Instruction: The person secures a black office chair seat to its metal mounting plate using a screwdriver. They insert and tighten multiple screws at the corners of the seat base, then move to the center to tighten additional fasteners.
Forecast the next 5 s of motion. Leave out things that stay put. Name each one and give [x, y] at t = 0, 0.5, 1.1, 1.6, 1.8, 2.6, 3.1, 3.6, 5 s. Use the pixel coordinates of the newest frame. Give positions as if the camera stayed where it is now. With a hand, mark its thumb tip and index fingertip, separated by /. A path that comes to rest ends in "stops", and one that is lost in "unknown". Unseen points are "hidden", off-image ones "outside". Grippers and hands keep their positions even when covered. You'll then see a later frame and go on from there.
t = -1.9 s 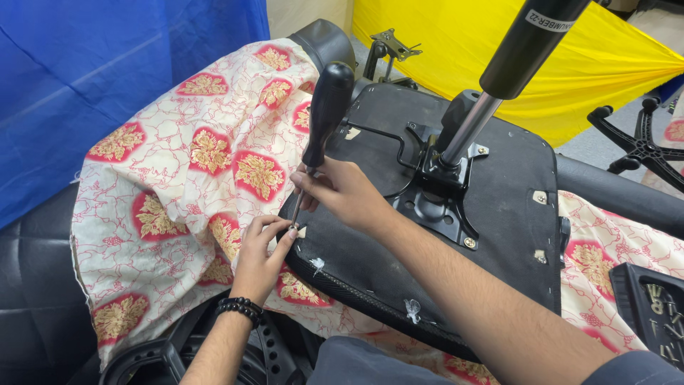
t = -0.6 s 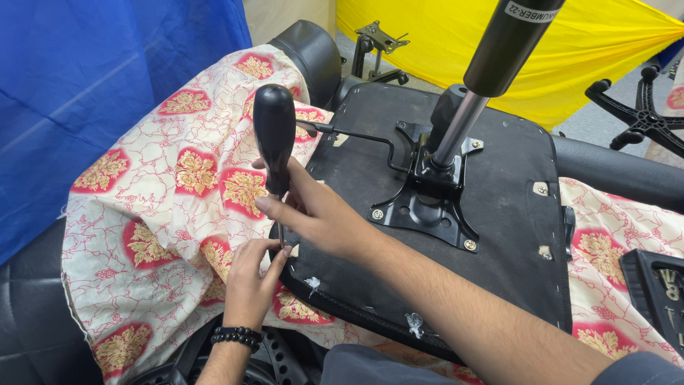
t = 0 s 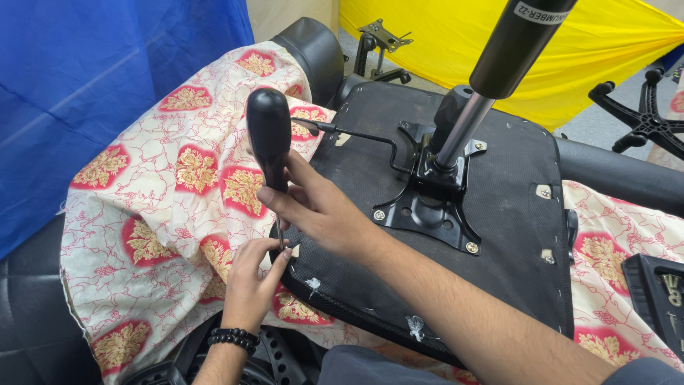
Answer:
black-handled screwdriver: [274, 167] [275, 171] [266, 168] [271, 160] [261, 166] [259, 166] [284, 166] [278, 168] [267, 171]
left hand: [288, 256]/[282, 247] [288, 259]/[278, 249] [286, 256]/[279, 248] [289, 261]/[277, 248] [285, 258]/[279, 246] [286, 259]/[280, 247] [289, 261]/[281, 244] [295, 252]/[284, 246] [286, 260]/[267, 230]
right hand: [265, 197]/[258, 161] [262, 197]/[259, 145] [254, 195]/[248, 163] [264, 191]/[259, 156] [263, 203]/[252, 162] [250, 199]/[248, 169] [266, 194]/[259, 155] [261, 189]/[255, 163] [248, 198]/[258, 172]

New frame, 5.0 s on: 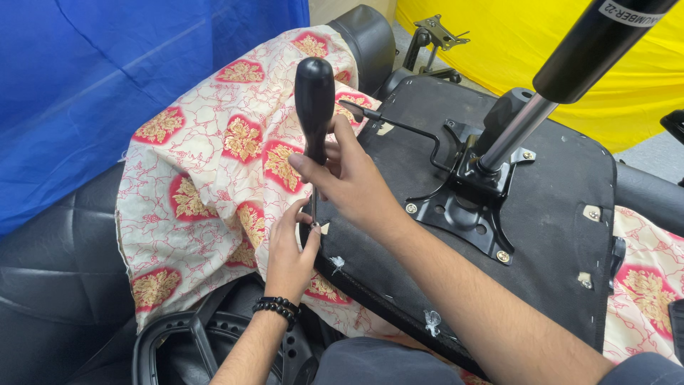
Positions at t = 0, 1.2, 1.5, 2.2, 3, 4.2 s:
black-handled screwdriver: [315, 140] [319, 147] [323, 143] [320, 146] [330, 140] [333, 134]
left hand: [317, 232]/[303, 200] [320, 229]/[309, 199] [318, 231]/[310, 202] [323, 231]/[309, 207] [322, 231]/[313, 208] [320, 235]/[309, 216]
right hand: [295, 163]/[306, 140] [308, 170]/[304, 149] [318, 166]/[308, 151] [316, 171]/[309, 153] [320, 171]/[316, 142] [335, 149]/[321, 133]

